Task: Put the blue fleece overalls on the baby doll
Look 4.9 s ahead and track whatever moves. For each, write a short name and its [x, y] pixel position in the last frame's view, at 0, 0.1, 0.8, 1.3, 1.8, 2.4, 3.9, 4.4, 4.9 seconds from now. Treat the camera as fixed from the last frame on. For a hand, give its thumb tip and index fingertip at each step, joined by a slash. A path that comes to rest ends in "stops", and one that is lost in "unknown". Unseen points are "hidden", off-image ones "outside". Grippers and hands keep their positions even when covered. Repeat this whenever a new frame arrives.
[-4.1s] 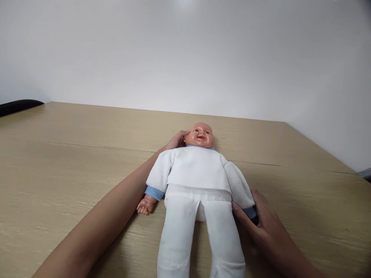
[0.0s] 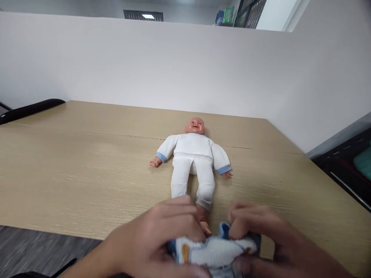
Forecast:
blue fleece overalls: [212, 261] [204, 259] [198, 175] [193, 165] [191, 164] [197, 163] [203, 160] [203, 204] [196, 209]
left hand: outside/[212, 274] [208, 268]/[200, 241] [192, 165]/[197, 154] [195, 144]/[197, 140] [188, 149]/[192, 142] [178, 157]/[177, 151] [183, 160]/[186, 164] [195, 220]/[188, 205] [183, 208]/[182, 204]
right hand: [236, 270]/[236, 251] [237, 255]/[239, 243] [223, 163]/[209, 148] [235, 129]/[231, 130] [210, 174]/[196, 153] [206, 169]/[199, 160] [228, 182]/[194, 167] [205, 229]/[192, 205] [202, 226]/[199, 214]

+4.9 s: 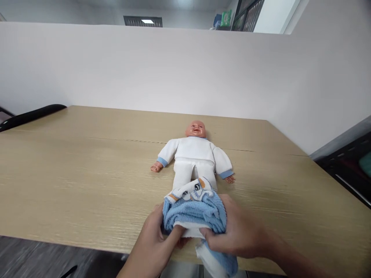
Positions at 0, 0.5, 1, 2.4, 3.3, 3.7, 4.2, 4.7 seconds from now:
blue fleece overalls: [198, 216] [196, 205] [195, 187] [187, 196] [198, 188] [203, 192] [207, 194] [214, 196]
left hand: [185, 216]/[184, 211] [186, 197]/[186, 199] [185, 183]/[180, 195] [173, 193]/[172, 185] [175, 182]/[178, 175] [199, 172]/[194, 168] [216, 181]/[215, 180] [215, 196]/[219, 186]
right hand: [205, 235]/[202, 222] [203, 205]/[205, 204] [200, 188]/[206, 188] [191, 204]/[190, 198] [209, 176]/[202, 167] [216, 181]/[205, 170] [225, 195]/[212, 189] [230, 203]/[218, 194]

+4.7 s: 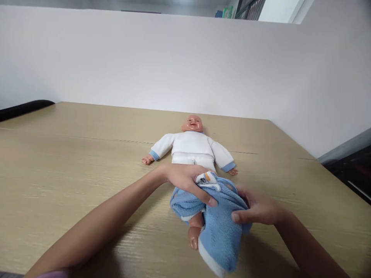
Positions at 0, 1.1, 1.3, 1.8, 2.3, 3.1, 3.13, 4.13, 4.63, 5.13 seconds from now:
blue fleece overalls: [213, 212] [211, 204] [214, 203] [211, 195] [213, 213] [211, 226] [211, 226] [213, 209] [207, 200] [196, 195]
left hand: [214, 215]/[220, 198] [203, 218]/[211, 207] [210, 205]/[214, 206] [206, 202]/[218, 193] [207, 219]/[217, 215] [206, 221]/[209, 200] [206, 220]/[208, 200] [206, 215]/[210, 188] [200, 218]/[200, 194] [177, 186]/[174, 181]
right hand: [233, 222]/[218, 206] [230, 195]/[215, 195] [253, 222]/[229, 221] [229, 208]/[211, 186] [212, 222]/[210, 220] [217, 233]/[211, 225] [217, 233]/[213, 225] [217, 223]/[225, 205] [223, 214]/[221, 195] [218, 171]/[216, 173]

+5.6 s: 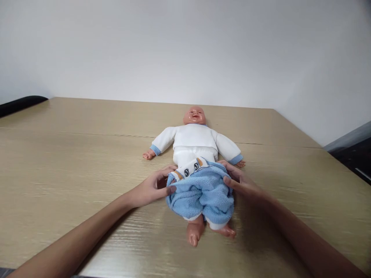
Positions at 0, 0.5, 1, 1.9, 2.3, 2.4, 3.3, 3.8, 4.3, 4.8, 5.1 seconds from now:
baby doll in white clothes: [195, 148] [195, 148] [195, 148] [195, 148] [195, 148] [195, 148] [195, 148] [190, 154] [191, 154] [190, 160] [190, 158]
blue fleece overalls: [201, 190] [196, 192] [195, 190] [193, 183] [192, 184] [192, 184] [193, 185] [191, 180] [192, 181] [190, 187] [190, 181]
left hand: [179, 187]/[180, 185] [176, 170]/[176, 171] [173, 172]/[181, 166] [175, 149]/[175, 154] [175, 148]/[173, 153] [176, 146]/[175, 149] [168, 160]/[170, 162] [166, 156]/[171, 152] [166, 152]/[169, 150] [169, 150]/[169, 152] [174, 145]/[174, 146]
right hand: [223, 176]/[212, 169] [222, 168]/[217, 171] [218, 169]/[213, 168] [212, 155]/[211, 158] [211, 156]/[211, 159] [209, 153]/[211, 156] [218, 165]/[216, 165] [220, 159]/[222, 167] [218, 153]/[212, 152] [218, 155]/[218, 159] [214, 146]/[215, 151]

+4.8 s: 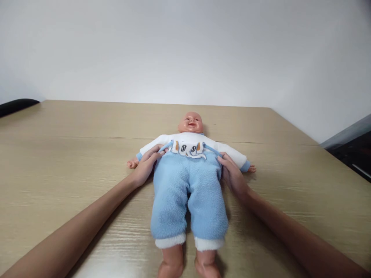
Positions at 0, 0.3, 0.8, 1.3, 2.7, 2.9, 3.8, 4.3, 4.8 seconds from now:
left hand: [166, 153]/[166, 154] [171, 147]/[172, 148] [164, 155]/[164, 156] unknown
right hand: [218, 156]/[217, 160] [213, 147]/[214, 152] [215, 160]/[212, 161] [214, 157]/[211, 154] [218, 162]/[215, 165] [220, 165]/[219, 164] [216, 146]/[216, 150] [178, 128]/[178, 128] [157, 145]/[154, 144]

